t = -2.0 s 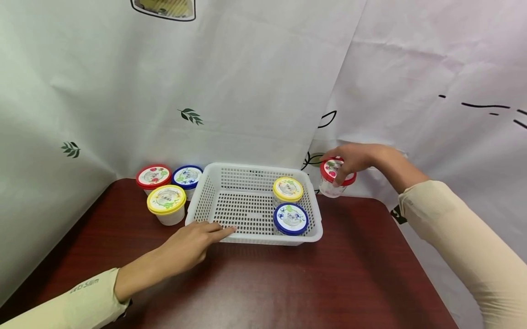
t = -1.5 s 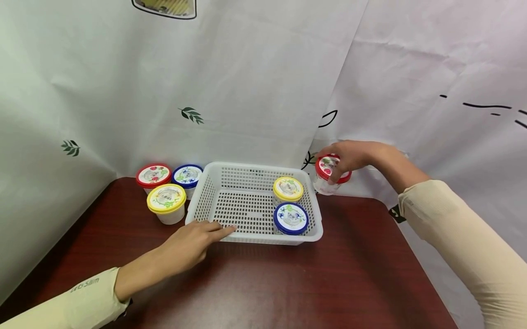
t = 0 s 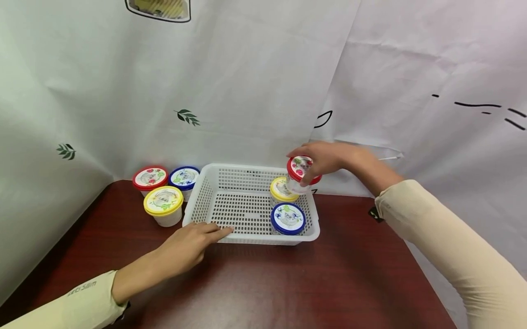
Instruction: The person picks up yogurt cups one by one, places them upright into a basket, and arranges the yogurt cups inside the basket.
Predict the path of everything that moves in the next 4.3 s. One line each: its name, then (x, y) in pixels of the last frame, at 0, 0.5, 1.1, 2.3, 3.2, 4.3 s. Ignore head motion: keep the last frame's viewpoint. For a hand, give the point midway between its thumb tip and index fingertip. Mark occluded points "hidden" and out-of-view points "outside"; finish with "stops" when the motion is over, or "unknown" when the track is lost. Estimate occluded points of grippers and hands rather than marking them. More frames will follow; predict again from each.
yogurt cup with red lid: (302, 175) (286, 178) (270, 183) (254, 207) (250, 219) (251, 219)
right hand: (291, 171) (274, 176) (259, 182) (241, 207) (236, 223) (236, 222)

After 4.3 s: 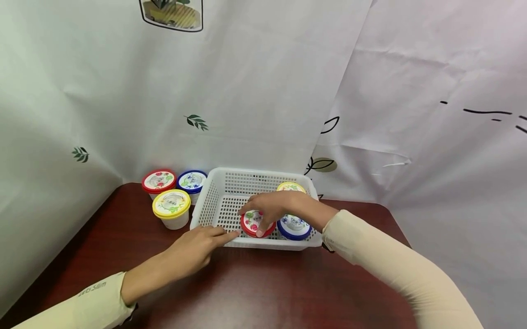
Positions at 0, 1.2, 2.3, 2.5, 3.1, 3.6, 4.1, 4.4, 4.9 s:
yogurt cup with yellow lid: (173, 208) (173, 208) (174, 208) (174, 209) (174, 208) (173, 213) (170, 215) stops
left hand: (221, 243) (205, 210) (184, 205) (185, 206) (181, 211) (177, 217) (173, 221) stops
right hand: (243, 226) (260, 217) (298, 250) (301, 249) stops

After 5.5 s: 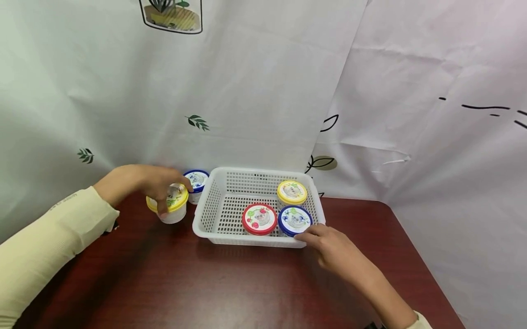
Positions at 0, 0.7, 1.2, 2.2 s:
yogurt cup with yellow lid: (169, 203) (174, 193) (181, 186) (203, 193)
left hand: (172, 207) (179, 196) (186, 191) (206, 199)

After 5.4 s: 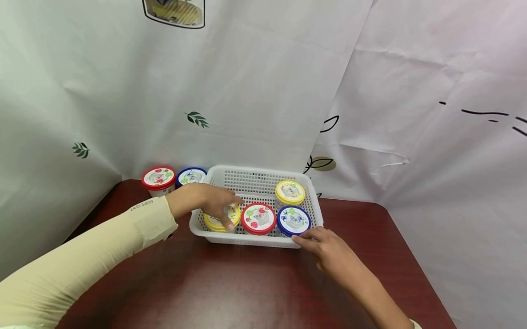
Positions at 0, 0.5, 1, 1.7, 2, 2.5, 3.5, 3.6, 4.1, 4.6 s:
yogurt cup with red lid: (160, 181) (160, 181) (160, 181) (160, 181) (160, 181) (160, 181) (164, 184) (163, 185) (160, 189) (160, 195)
left hand: (235, 218) (231, 213) (224, 198) (196, 186) (185, 183) (173, 178) (163, 180) (163, 180) (160, 186) (160, 191)

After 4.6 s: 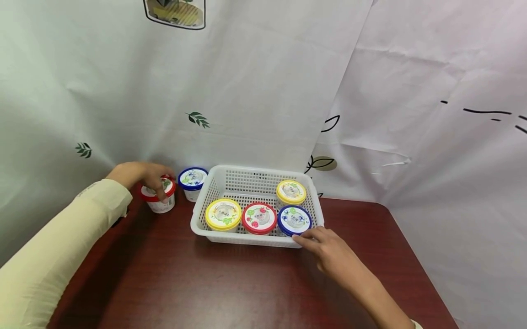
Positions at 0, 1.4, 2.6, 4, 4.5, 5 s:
yogurt cup with red lid: (160, 194) (164, 192) (180, 181) (209, 178) (222, 179) (228, 185)
left hand: (162, 190) (169, 188) (189, 179) (218, 177) (230, 179) (238, 184)

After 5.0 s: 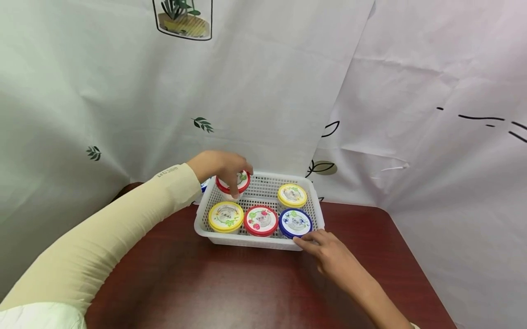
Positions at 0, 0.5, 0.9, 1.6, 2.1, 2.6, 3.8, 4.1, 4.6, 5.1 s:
yogurt cup with red lid: (233, 184) (240, 188) (244, 191) (249, 195) (252, 195) (255, 196) (257, 195) stops
left hand: (241, 187) (249, 193) (251, 196) (254, 201) (256, 203) (258, 203) (259, 201) (261, 199) (262, 198) (248, 190)

